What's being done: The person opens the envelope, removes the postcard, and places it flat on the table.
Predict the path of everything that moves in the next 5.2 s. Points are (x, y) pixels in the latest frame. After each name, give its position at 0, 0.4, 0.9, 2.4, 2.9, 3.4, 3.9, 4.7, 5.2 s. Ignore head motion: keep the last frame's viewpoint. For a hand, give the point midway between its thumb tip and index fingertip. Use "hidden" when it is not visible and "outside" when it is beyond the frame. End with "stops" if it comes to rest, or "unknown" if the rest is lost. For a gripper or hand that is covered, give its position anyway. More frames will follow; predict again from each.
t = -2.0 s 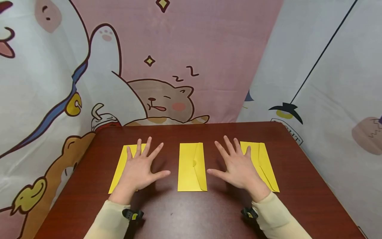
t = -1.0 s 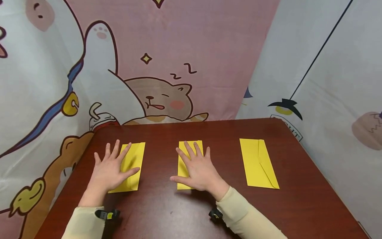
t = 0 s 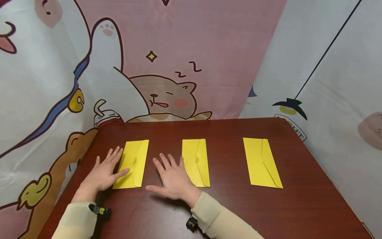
right hand: (154, 172) (146, 173) (138, 170) (139, 172) (141, 168) (140, 169) (147, 168) stops

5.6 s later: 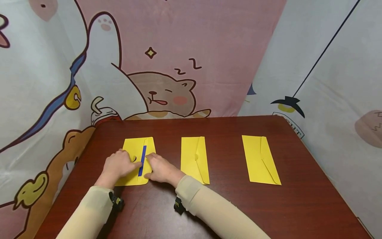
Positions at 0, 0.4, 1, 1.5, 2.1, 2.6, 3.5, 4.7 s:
right hand: (149, 166) (149, 167) (149, 166) (149, 166) (149, 162) (147, 165) (151, 162) (158, 161)

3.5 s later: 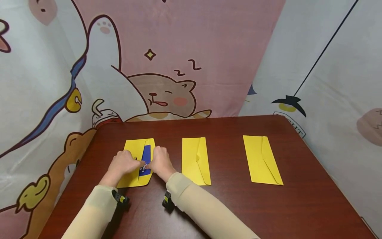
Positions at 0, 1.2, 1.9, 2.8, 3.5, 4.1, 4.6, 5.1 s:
blue postcard with white characters: (144, 160) (147, 161) (148, 161) (152, 161) (159, 156) (166, 153) (171, 153) (167, 157)
right hand: (152, 163) (158, 163) (160, 164) (164, 163) (170, 160) (177, 157) (182, 156) (178, 161)

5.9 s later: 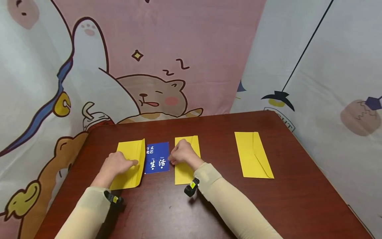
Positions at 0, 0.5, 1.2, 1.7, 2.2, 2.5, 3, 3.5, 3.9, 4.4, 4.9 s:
left hand: (134, 163) (132, 155) (144, 144) (156, 143) (168, 145) (175, 148) (184, 155) (187, 158) (187, 159) unknown
right hand: (173, 159) (174, 153) (178, 146) (183, 144) (190, 144) (192, 146) (194, 151) (194, 155) (194, 158) stops

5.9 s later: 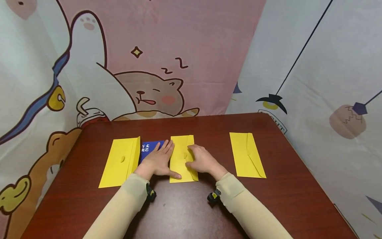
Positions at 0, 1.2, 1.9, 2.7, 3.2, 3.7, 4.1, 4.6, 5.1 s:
right hand: (191, 156) (202, 148) (204, 149) (206, 149) (205, 151) (204, 152) (202, 153) stops

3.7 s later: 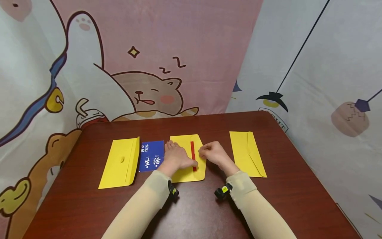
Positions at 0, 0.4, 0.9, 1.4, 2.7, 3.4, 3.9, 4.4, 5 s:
red postcard with white characters: (193, 156) (193, 156) (193, 156) (193, 156) (197, 156) (198, 156) (199, 155) (201, 155) (207, 154)
right hand: (203, 151) (202, 153) (200, 155) (202, 156) (206, 154) (207, 154) (209, 153) (212, 151) (219, 149)

